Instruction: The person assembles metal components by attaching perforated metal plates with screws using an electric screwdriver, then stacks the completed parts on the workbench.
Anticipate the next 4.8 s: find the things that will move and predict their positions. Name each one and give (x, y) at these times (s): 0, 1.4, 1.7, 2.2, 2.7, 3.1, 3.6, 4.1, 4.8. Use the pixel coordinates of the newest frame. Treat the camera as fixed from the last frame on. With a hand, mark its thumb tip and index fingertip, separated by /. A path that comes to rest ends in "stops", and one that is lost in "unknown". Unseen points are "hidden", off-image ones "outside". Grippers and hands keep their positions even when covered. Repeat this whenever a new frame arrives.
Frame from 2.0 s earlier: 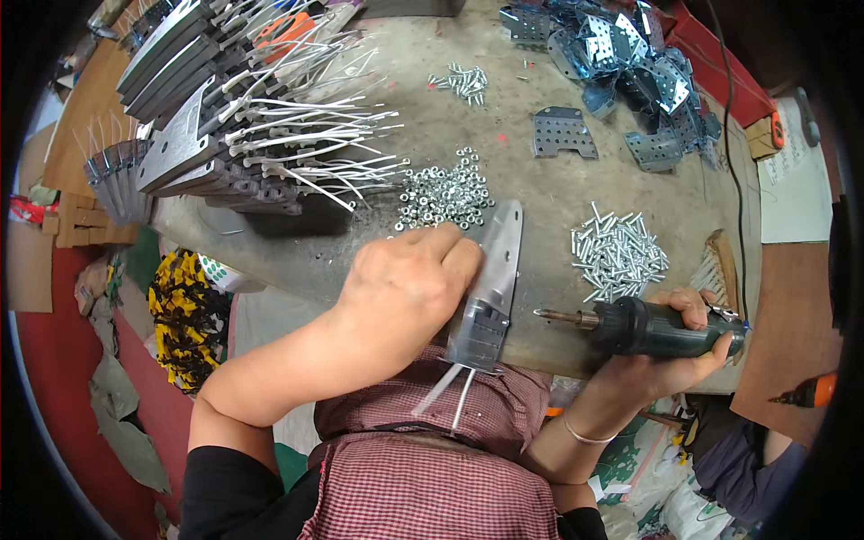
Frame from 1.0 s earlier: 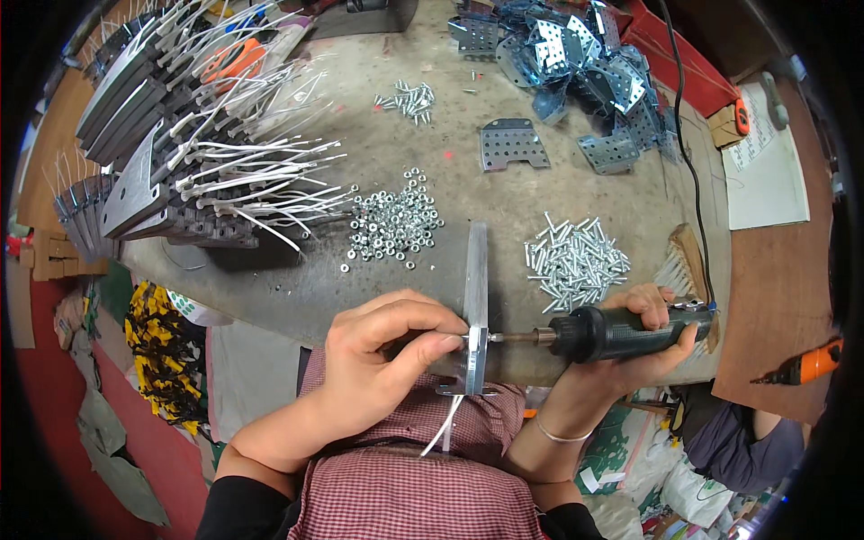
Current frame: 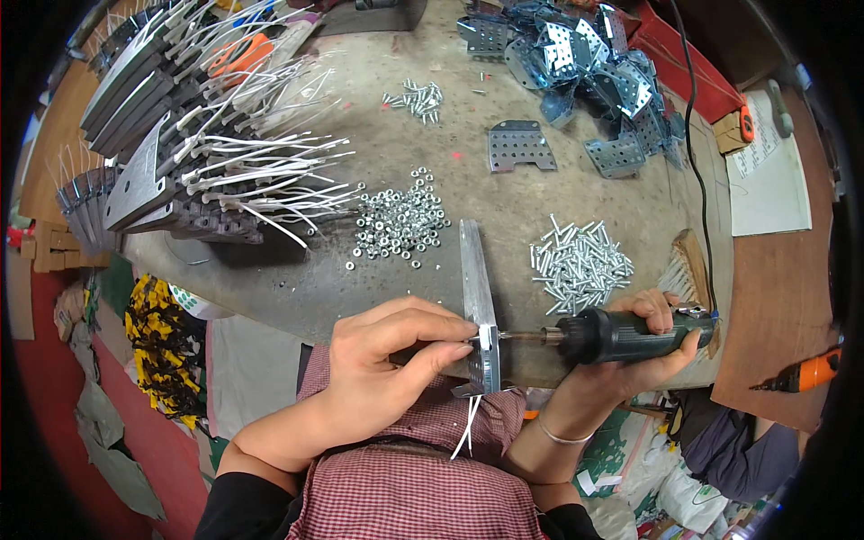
dark green electric screwdriver: (622, 336) (623, 333) (623, 332) (618, 334) (613, 341) (619, 328) (737, 252) hidden hidden
triangular metal component with white wires: (479, 310) (479, 310) (477, 307) (477, 306) (471, 307) (484, 309) (383, 259) (34, 248) (75, 229)
left hand: (460, 344)/(465, 333) (460, 344)/(460, 331) (458, 335)/(463, 322) (456, 332)/(465, 323) (451, 339)/(457, 329) (446, 330)/(463, 313) (350, 258)/(371, 189) (52, 242)/(30, 242) (112, 235)/(62, 227)
right hand: (700, 326)/(678, 300) (698, 322)/(679, 297) (698, 320)/(678, 295) (698, 320)/(674, 297) (697, 322)/(674, 299) (705, 317)/(686, 283) (728, 275)/(744, 254) (627, 189)/(636, 136) (656, 207)/(645, 223)

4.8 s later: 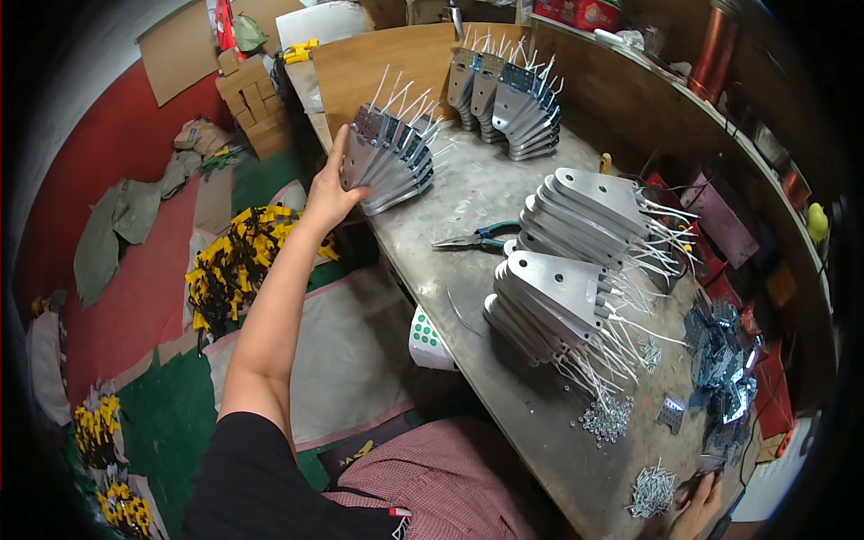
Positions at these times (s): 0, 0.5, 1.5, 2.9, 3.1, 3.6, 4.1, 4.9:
triangular metal component with white wires: (560, 283) (576, 295) (567, 538) (596, 499) (600, 498) (600, 504) stops
perforated metal plate: hidden outside (582, 521) (617, 478) (621, 476) (625, 482) (624, 490) (631, 487)
left hand: (369, 191)/(341, 127) (544, 320)/(572, 269) outside/(590, 512) (607, 483)/(615, 455) (608, 480)/(615, 460) (609, 490)/(617, 477) (607, 494)/(618, 471) (616, 489)/(623, 473)
right hand: (708, 473)/(696, 481) outside (588, 533)/(612, 515) (628, 521)/(636, 517) (622, 521)/(637, 516) (621, 517)/(633, 512) (635, 509)/(646, 499) (647, 498)/(644, 500)

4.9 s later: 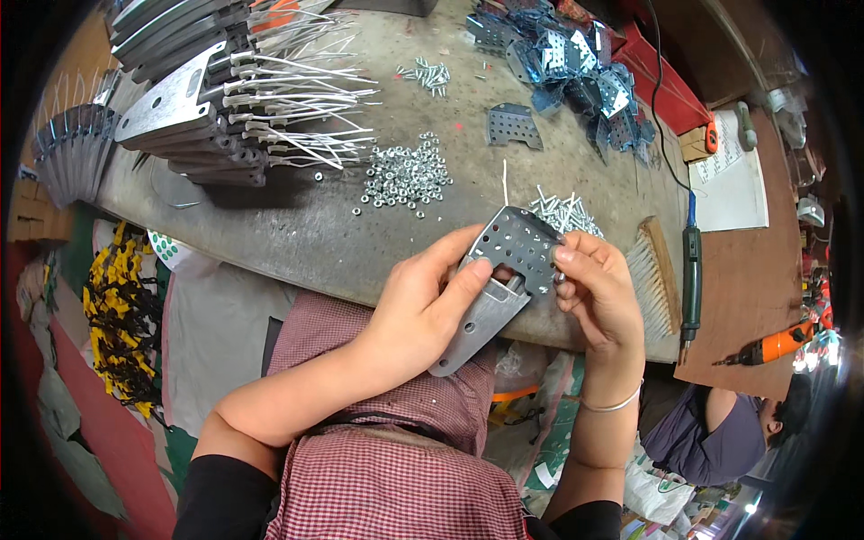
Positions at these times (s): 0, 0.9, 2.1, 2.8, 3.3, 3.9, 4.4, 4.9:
dark green electric screwdriver: (691, 286) (691, 286) (691, 286) (691, 286) (691, 286) (693, 266) (721, 280) (626, 303)
triangular metal component with white wires: (494, 297) (499, 299) (505, 292) (504, 283) (495, 277) (481, 280) (491, 280) (479, 282)
perforated metal plate: (518, 247) (527, 243) (521, 249) (523, 246) (518, 235) (500, 245) (520, 243) (501, 243)
perforated metal plate: (513, 127) (513, 127) (513, 127) (472, 231) (490, 229) (484, 241) (500, 239) (483, 237)
left hand: (488, 264)/(493, 233) (492, 253)/(505, 235) (498, 291)/(497, 231) (435, 204)/(449, 190) (475, 219)/(475, 200) (485, 301)/(479, 245) (358, 221)/(360, 205) (461, 259)/(462, 247)
right hand: (556, 250)/(556, 253) (565, 245)/(565, 256) (459, 324)/(525, 257) (477, 313)/(540, 252) (465, 312)/(527, 249) (672, 281)/(693, 259) (710, 286)/(720, 275) (686, 306)/(670, 276)

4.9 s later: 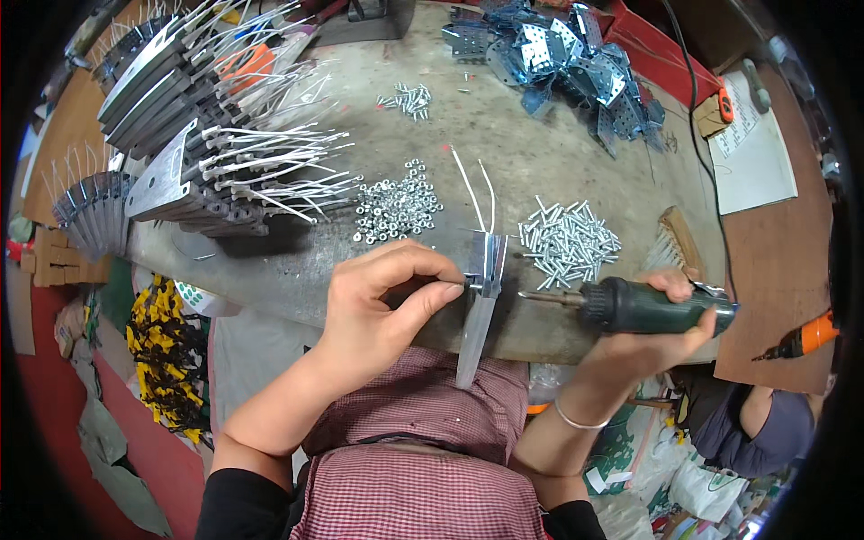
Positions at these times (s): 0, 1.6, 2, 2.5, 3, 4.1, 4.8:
dark green electric screwdriver: (648, 309) (623, 308) (631, 302) (624, 298) (618, 308) (613, 306) (630, 300)
triangular metal component with white wires: (479, 306) (474, 316) (464, 315) (460, 312) (482, 292) (471, 295) (467, 300)
perforated metal plate: (498, 265) (486, 282) (478, 281) (470, 273) (500, 337) (483, 342) (475, 347)
perforated metal plate: (479, 261) (475, 281) (461, 281) (451, 274) (485, 338) (468, 342) (462, 346)
left hand: (452, 289)/(452, 276) (464, 308)/(463, 298) (467, 332)/(447, 277) (465, 327)/(442, 268) (436, 361)/(456, 341) (451, 320)/(455, 309) (445, 319)/(450, 312)
right hand: (713, 306)/(693, 274) (697, 317)/(678, 292) (694, 312)/(678, 273) (686, 306)/(663, 271) (680, 299)/(661, 269) (687, 297)/(660, 276) (693, 308)/(679, 269)

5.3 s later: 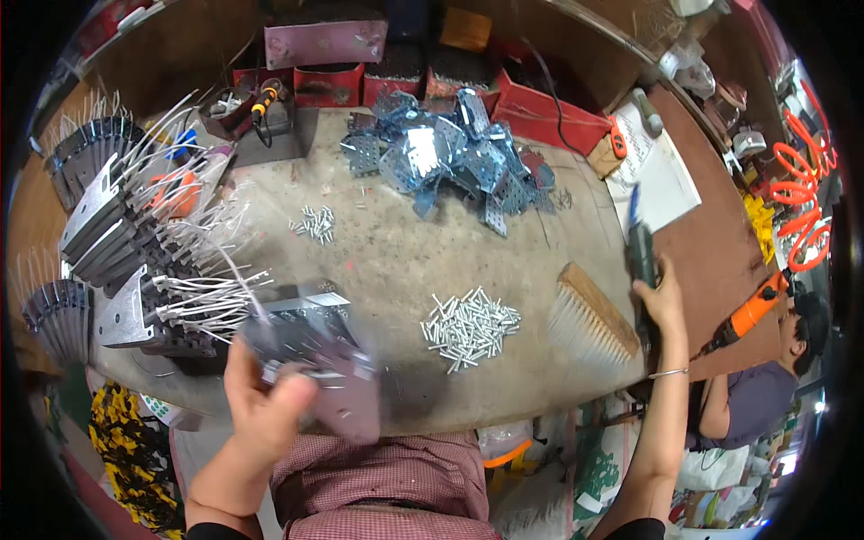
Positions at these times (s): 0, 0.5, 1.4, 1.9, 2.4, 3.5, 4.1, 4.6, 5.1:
triangular metal component with white wires: (321, 371) (110, 402) (42, 332) (42, 322) (98, 181) (122, 138) (132, 130) (125, 133) (123, 137)
stack of assembled metal components: (58, 319) (58, 319) (74, 296) (74, 291) (130, 161) (146, 130) (152, 123) (143, 129) (138, 133)
perforated metal plate: hidden hidden hidden hidden hidden (369, 274) (375, 284) (374, 289) (365, 297)
left hand: (303, 375)/(283, 311) (178, 473)/(111, 377) (47, 335)/(55, 330) (51, 333)/(72, 310) (101, 189)/(132, 179) (119, 147)/(140, 145) (158, 156)/(136, 157) (149, 155)/(140, 163) (150, 157)/(137, 167)
right hand: (640, 282)/(657, 255) (540, 180)/(531, 141) (497, 217)/(497, 211) (476, 219)/(480, 212) (419, 246)/(415, 238) (399, 295)/(392, 288) (408, 306)/(397, 300) (406, 311)/(395, 307) (397, 315)/(385, 311)

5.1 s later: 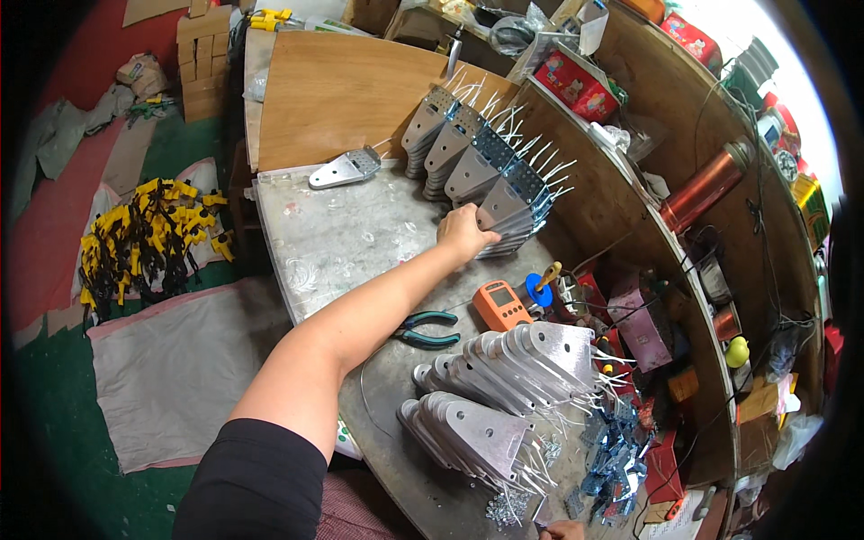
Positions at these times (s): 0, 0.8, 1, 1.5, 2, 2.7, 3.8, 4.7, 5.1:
triangular metal component with white wires: (489, 437) (489, 437) (489, 437) (489, 437) (489, 437) (492, 433) outside outside outside
perforated metal plate: (543, 512) (542, 515) (541, 518) (539, 520) (538, 520) outside outside outside outside
left hand: (497, 238)/(477, 221) (468, 198)/(479, 149) (469, 198)/(484, 150) (458, 209)/(442, 176) (460, 205)/(443, 174) (468, 474)/(527, 440) outside/(508, 536) outside outside
right hand: (547, 532)/(550, 528) (547, 535)/(549, 532) (547, 537)/(548, 535) (545, 539)/(548, 536) (542, 539)/(545, 537) outside outside outside outside

